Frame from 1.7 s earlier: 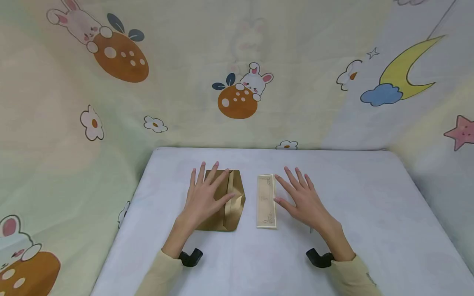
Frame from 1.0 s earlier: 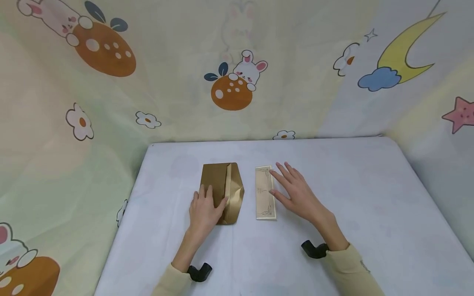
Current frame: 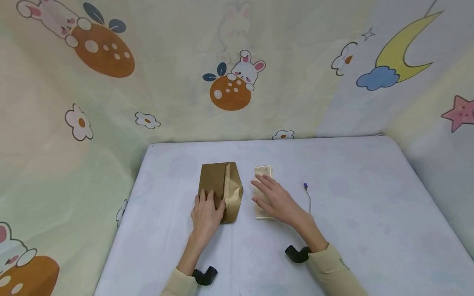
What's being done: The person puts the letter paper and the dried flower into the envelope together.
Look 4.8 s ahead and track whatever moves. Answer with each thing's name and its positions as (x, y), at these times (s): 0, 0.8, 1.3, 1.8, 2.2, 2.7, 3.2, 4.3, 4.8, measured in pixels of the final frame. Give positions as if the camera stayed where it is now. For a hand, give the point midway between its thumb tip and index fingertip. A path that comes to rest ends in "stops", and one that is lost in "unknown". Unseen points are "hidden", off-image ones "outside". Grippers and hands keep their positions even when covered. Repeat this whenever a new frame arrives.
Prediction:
left hand: (219, 196) (219, 196) (219, 196) (219, 191) (224, 198) (224, 207) (223, 212) stops
right hand: (254, 192) (231, 200) (227, 203) (229, 204) (229, 203) (229, 205) (229, 206) (273, 190) (270, 195)

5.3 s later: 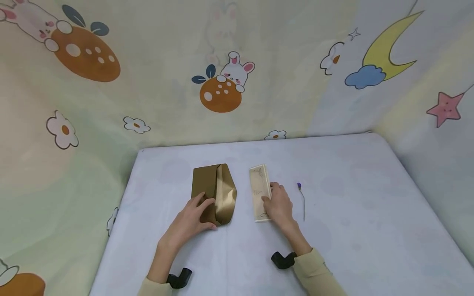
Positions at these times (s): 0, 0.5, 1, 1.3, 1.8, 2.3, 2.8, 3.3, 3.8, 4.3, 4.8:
folded cream letter paper: (261, 193) (263, 193) (258, 193) (250, 193) (231, 193) (226, 192) (222, 193) (220, 194) (219, 193) stops
right hand: (269, 191) (272, 188) (267, 189) (257, 188) (239, 189) (233, 189) (227, 191) (228, 191) (224, 192) (220, 192) (217, 192)

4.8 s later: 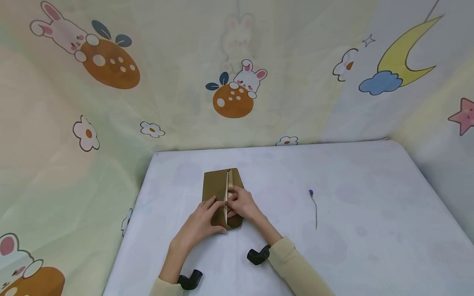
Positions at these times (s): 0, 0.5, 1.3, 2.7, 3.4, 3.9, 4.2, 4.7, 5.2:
purple dried flower: (315, 208) (315, 208) (315, 208) (315, 206) (310, 205) (297, 203) (284, 200) (264, 197) (250, 196)
right hand: (228, 197) (227, 198) (274, 207) (320, 211) (313, 207) (299, 204) (285, 200) (265, 197) (251, 195)

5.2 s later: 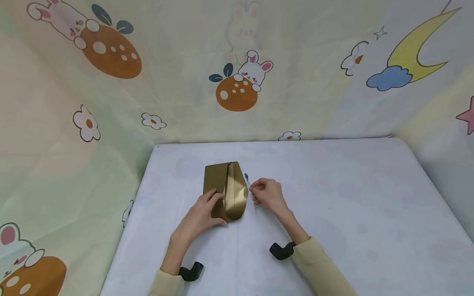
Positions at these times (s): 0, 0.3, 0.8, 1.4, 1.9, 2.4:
purple dried flower: (252, 192) (241, 193) (234, 193) (228, 194) hidden hidden
right hand: (252, 191) (243, 191) (236, 191) (230, 191) (227, 192) (233, 188)

